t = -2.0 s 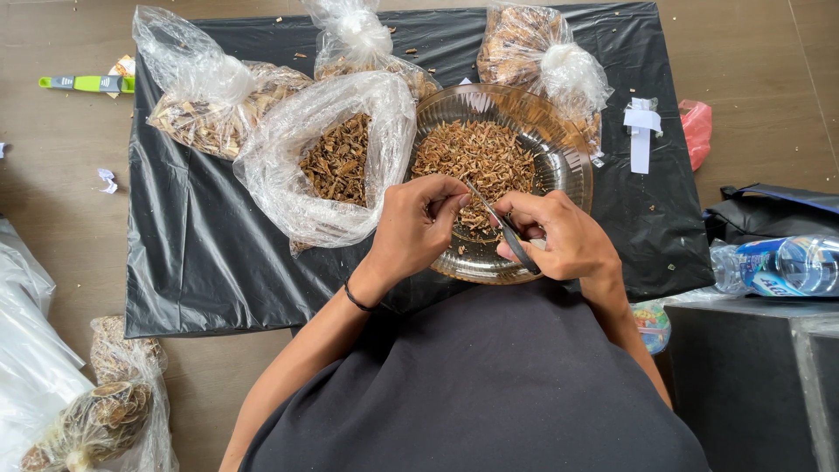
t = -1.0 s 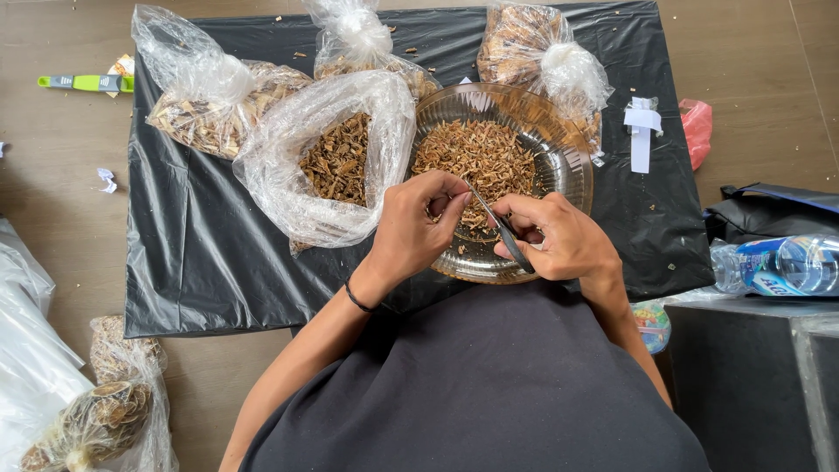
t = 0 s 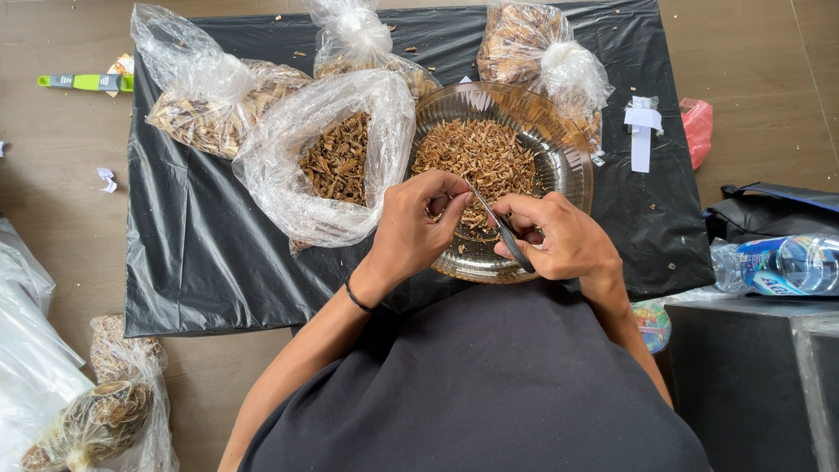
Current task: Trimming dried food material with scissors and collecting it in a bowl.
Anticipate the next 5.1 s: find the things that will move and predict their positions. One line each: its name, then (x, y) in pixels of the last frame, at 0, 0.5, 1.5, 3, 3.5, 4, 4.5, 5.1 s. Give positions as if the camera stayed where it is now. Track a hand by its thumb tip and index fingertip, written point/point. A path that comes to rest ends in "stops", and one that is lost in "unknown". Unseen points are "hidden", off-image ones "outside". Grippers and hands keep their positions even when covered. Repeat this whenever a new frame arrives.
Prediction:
black-handled scissors: (503, 229) (505, 231) (504, 233) (504, 222) (522, 221) (519, 222) (522, 222) (516, 229)
left hand: (465, 195)/(469, 196) (465, 196)/(474, 198) (465, 197)/(476, 202) (471, 199)/(466, 185) (330, 158)/(332, 146) (346, 176)/(347, 169) (362, 168)/(372, 158) (475, 199)/(485, 183)

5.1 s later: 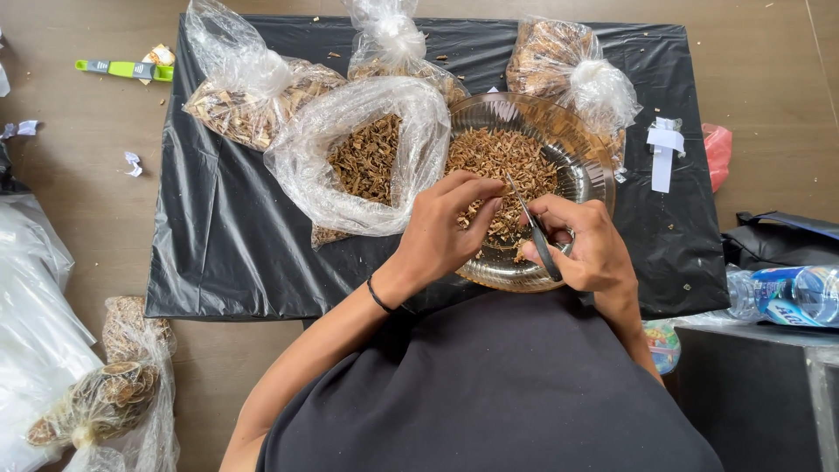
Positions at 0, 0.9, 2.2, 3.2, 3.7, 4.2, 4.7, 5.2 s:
black-handled scissors: (536, 233) (524, 230) (524, 231) (521, 231) (522, 233) (521, 232) (519, 231) (526, 234)
pinch of dried brown strips: (506, 193) (492, 197) stops
left hand: (499, 201)/(509, 187) (490, 204)/(489, 200) (488, 205)/(492, 203) (485, 202)/(490, 199) (485, 204)/(490, 201) (484, 200)/(487, 199) (481, 201)/(487, 202) (489, 204)/(487, 204)

